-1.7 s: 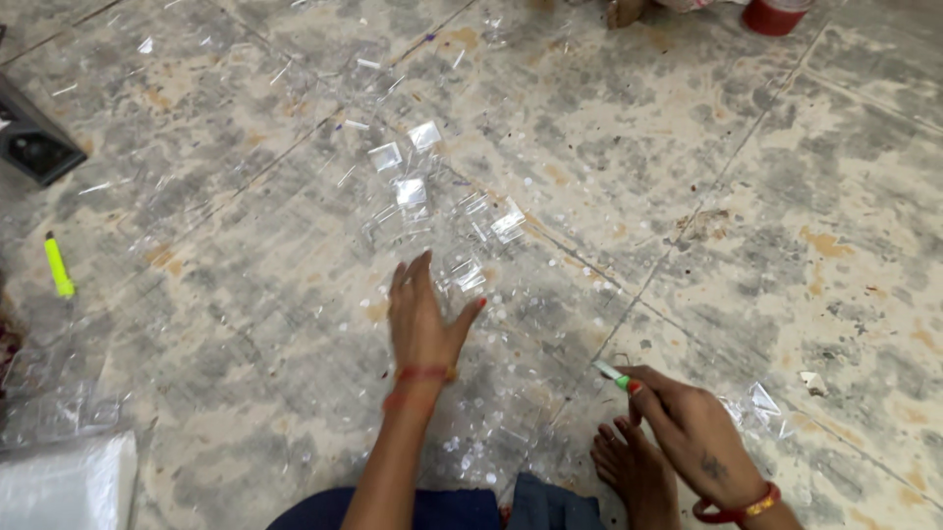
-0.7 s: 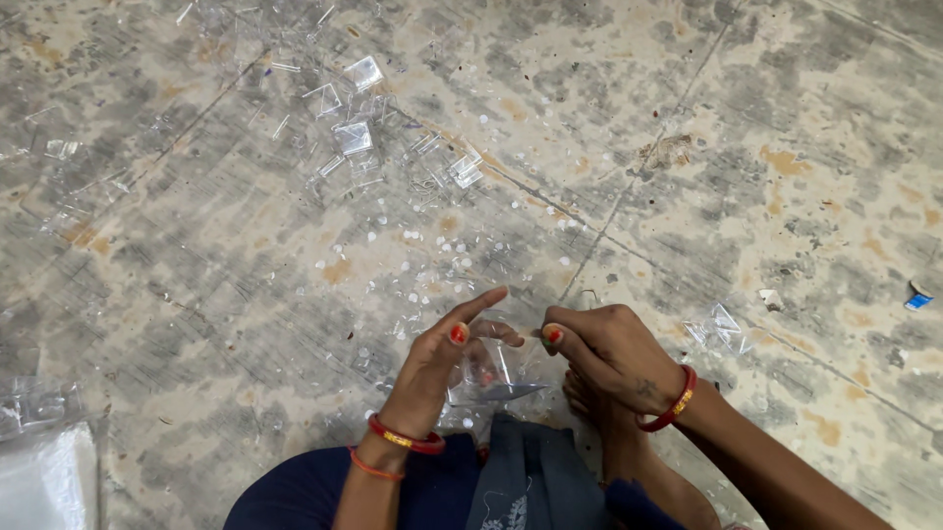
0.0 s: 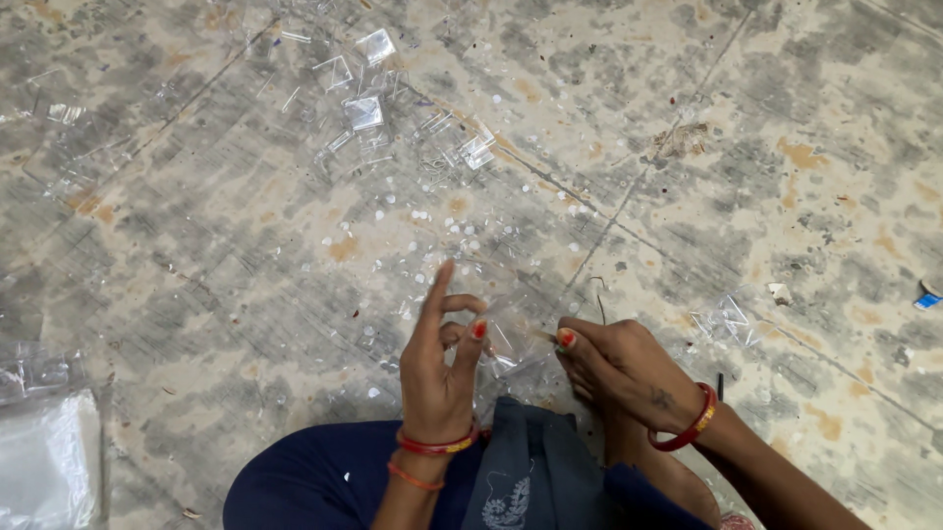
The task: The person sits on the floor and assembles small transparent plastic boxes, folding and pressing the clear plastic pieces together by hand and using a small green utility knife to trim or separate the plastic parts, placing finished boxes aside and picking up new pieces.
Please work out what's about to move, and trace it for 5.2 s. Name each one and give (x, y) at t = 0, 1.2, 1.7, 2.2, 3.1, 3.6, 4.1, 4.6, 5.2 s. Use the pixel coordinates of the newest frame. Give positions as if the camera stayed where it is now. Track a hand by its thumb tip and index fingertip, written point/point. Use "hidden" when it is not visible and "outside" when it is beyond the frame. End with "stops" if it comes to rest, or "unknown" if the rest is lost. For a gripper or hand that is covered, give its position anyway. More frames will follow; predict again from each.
green utility knife: (557, 339) (549, 377) (535, 365) (559, 354) (572, 359) (573, 382) (574, 377) (670, 372) (807, 346)
small clear plastic box: (508, 347) (498, 369) (508, 359) (506, 349) (503, 365) (517, 370) (505, 367) (399, 383) (349, 382)
printed plastic bag: hidden hidden hidden (744, 398) (744, 398) (744, 398) (744, 398) (744, 398) outside
left hand: (487, 325)/(458, 268) (504, 343)/(497, 319) (520, 328)/(490, 293) (520, 324)/(480, 282) (495, 343)/(481, 298) (491, 352)/(474, 298) (464, 345)/(472, 292) (351, 378)/(367, 324) (300, 390)/(338, 356)
right hand: (565, 332)/(578, 360) (556, 383)/(548, 371) (549, 369)/(553, 361) (523, 383)/(523, 356) (527, 382)/(536, 393) (532, 397)/(525, 388) (521, 394)/(509, 386) (616, 374)/(639, 347) (583, 319)/(565, 313)

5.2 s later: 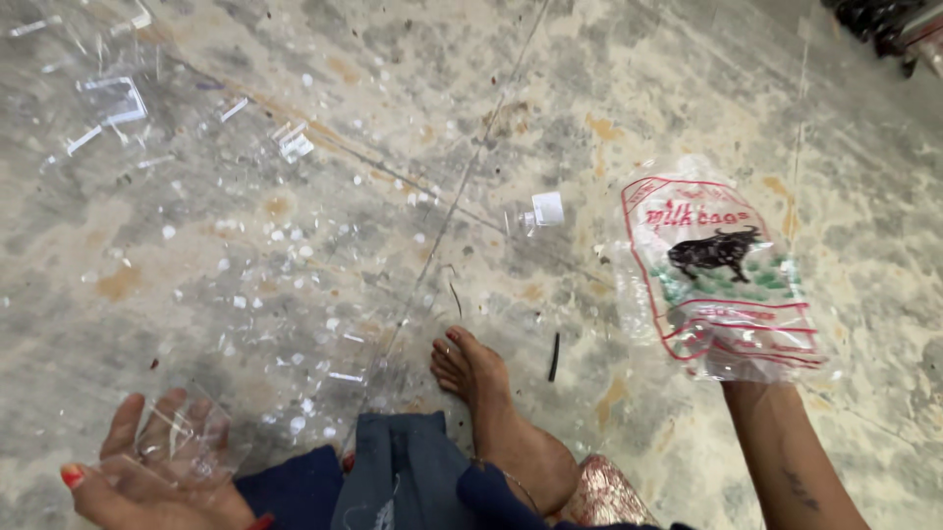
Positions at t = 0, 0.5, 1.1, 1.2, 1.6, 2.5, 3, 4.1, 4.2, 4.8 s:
green utility knife: (629, 294) (681, 268) (619, 286) (600, 284) (534, 315) (448, 340) (435, 337) (442, 321) (438, 323) (467, 333)
small clear plastic box: (293, 141) (293, 141) (293, 141) (293, 141) (286, 131) (367, 356) (373, 392) (372, 354) (362, 353) (400, 369)
printed plastic bag: (715, 272) (643, 225) (525, 327) stops
left hand: (97, 476)/(157, 413) (419, 326)/(380, 313) (203, 387)/(139, 367) (23, 381)/outside (344, 190)/(298, 117) (390, 387)/(351, 305) (320, 365)/(391, 334) (387, 372)/(358, 349) (393, 384)/(350, 339) (410, 410)/(378, 349)
right hand: (446, 307)/(430, 303) (699, 218)/(682, 226) (618, 232)/(604, 221) (600, 245)/(590, 222) (535, 316)/(520, 292) (425, 372)/(457, 351) (427, 418)/(446, 345) (438, 329)/(424, 320) (433, 344)/(423, 321) (451, 380)/(445, 328)

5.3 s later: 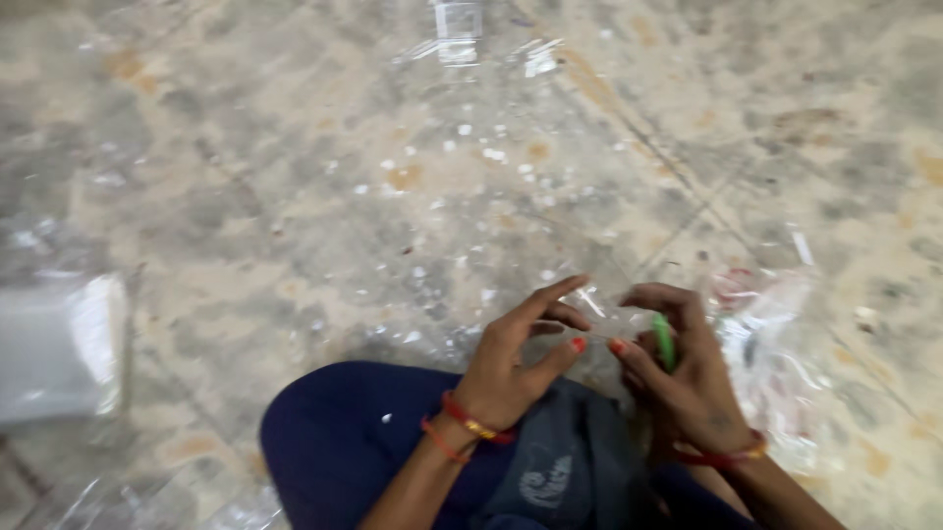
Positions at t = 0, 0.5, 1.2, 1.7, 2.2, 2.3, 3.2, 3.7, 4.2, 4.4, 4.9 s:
green utility knife: (663, 340) (628, 367) (585, 360) (579, 399) (607, 358) (597, 364) (559, 360) (577, 352) (562, 347) (554, 364) (618, 472)
small clear plastic box: (594, 317) (563, 312) (556, 349) (562, 370) (563, 342) (564, 348) (541, 343) (551, 340) (556, 345) (556, 358) (570, 352)
left hand: (586, 352)/(578, 274) (566, 336)/(527, 294) (501, 291)/(503, 341) (518, 310)/(515, 343) (538, 336)/(525, 303) (527, 323)/(533, 290) (482, 292)/(551, 285) (493, 285)/(544, 285) (501, 288)/(547, 296) (529, 307)/(548, 301) (562, 332)/(553, 297)
right hand: (624, 352)/(635, 312) (591, 370)/(589, 336) (593, 367)/(588, 358) (591, 383)/(608, 419) (557, 383)/(562, 354) (565, 382)/(569, 350) (565, 367)/(567, 391) (578, 358)/(582, 337) (564, 355)/(571, 350) (566, 371)/(572, 380) (602, 429)/(637, 463)

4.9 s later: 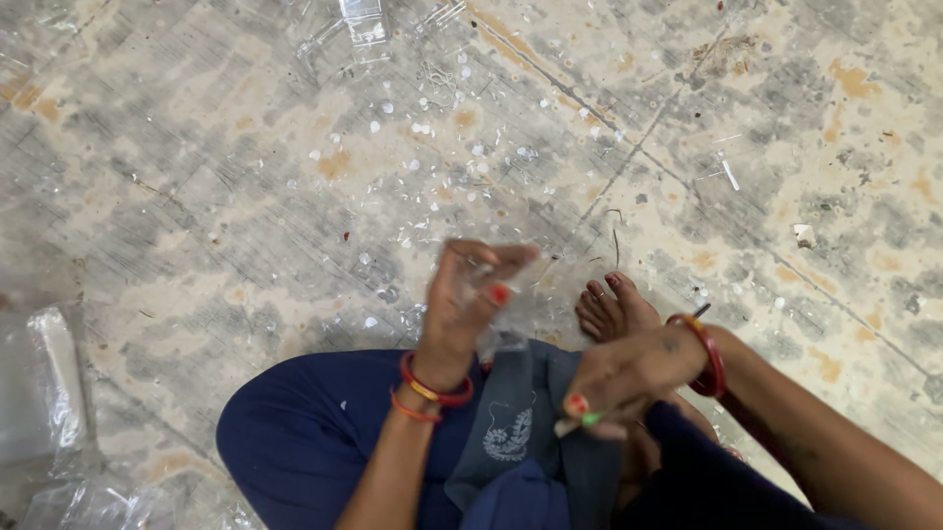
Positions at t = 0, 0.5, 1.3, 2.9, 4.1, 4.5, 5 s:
green utility knife: (588, 420) (541, 332) (550, 330) (594, 304) (591, 315) (582, 298) (544, 261)
small clear plastic box: (498, 306) (486, 294) (494, 298) (171, 443) hidden hidden hidden
small clear plastic box: (362, 18) (362, 18) (362, 18) (362, 18) (388, 66) (411, 230) (500, 289)
small clear plastic box: (442, 22) (442, 22) (442, 22) (442, 22) (469, 120) (499, 151) (499, 151)
left hand: (505, 292)/(497, 261) (489, 287)/(473, 255) (515, 292)/(484, 260) (238, 417)/(68, 363) (436, 137)/(415, 102) (438, 273)/(415, 197) (510, 329)/(493, 228)
right hand: (568, 382)/(606, 409) (510, 347)/(530, 357) (519, 351)/(581, 357) (574, 318)/(574, 304) (561, 302)/(563, 319) (559, 304)/(565, 303) (527, 329)/(549, 265)

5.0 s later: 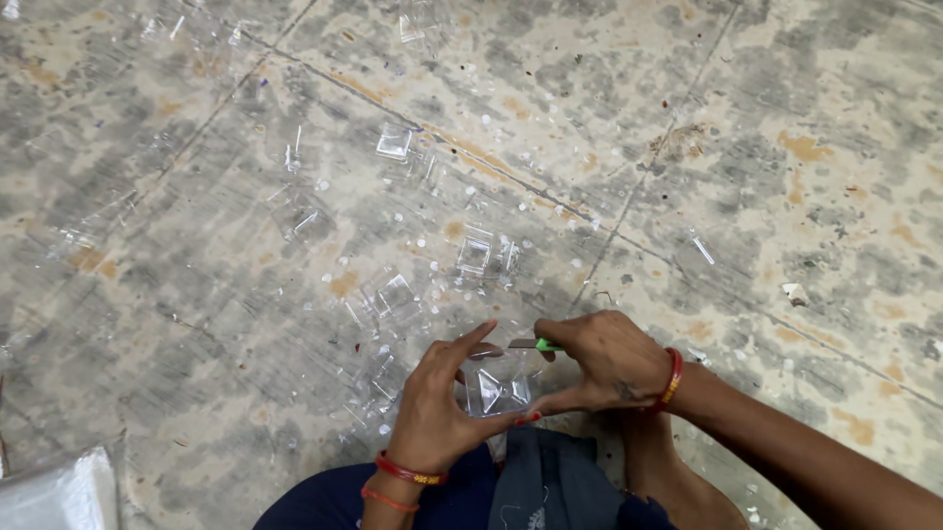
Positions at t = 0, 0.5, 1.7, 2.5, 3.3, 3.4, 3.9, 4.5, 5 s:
green utility knife: (545, 344) (560, 342) (559, 380) (565, 382) (590, 375) (597, 343) (572, 367) (574, 403) (552, 373)
small clear plastic box: (495, 386) (511, 376) (509, 370) (513, 372) (506, 367) (502, 377) (518, 383) (511, 383) (505, 403)
left hand: (521, 417)/(491, 319) (535, 412)/(507, 331) (544, 389)/(492, 316) (529, 372)/(482, 340) (544, 381)/(487, 329) (529, 385)/(507, 315) (537, 406)/(523, 341) (490, 380)/(500, 318) (456, 347)/(519, 331)
right hand: (537, 415)/(552, 347) (550, 411)/(570, 355) (536, 412)/(551, 376) (535, 416)/(552, 366) (566, 383)/(568, 374) (598, 330)/(590, 375) (538, 432)/(565, 375) (545, 423)/(549, 416) (549, 355)/(587, 396)

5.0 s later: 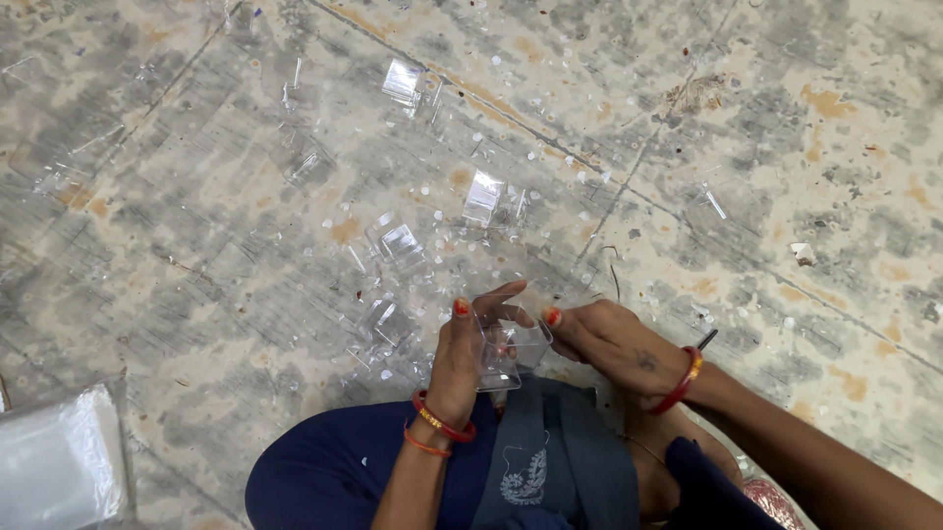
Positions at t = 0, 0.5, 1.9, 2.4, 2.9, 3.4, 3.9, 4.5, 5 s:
green utility knife: (554, 327) (593, 339) (555, 322) (583, 338) (568, 320) (567, 332) (585, 333) (580, 359) (598, 358)
small clear plastic box: (510, 350) (281, 367) (218, 497) (218, 497) (218, 497) (218, 497) (218, 497) hidden hidden
small clear plastic box: (387, 324) (387, 324) (507, 339) (504, 370) (495, 355) (507, 354) (514, 341) (522, 368) (534, 373)
left hand: (459, 298)/(522, 286) (325, 364)/(255, 343) (508, 384)/(486, 300) (479, 338)/(497, 298) (474, 318)/(521, 299) (476, 316)/(531, 303) (514, 348)/(506, 286) (523, 377)/(515, 334) (539, 384)/(526, 333)
right hand: (553, 309)/(587, 351) (571, 352)/(578, 324) (532, 377)/(566, 342) (546, 388)/(584, 347) (560, 339)/(550, 325) (552, 391)/(573, 344) (564, 360)/(565, 321) (565, 382)/(554, 372) (561, 381)/(557, 357)

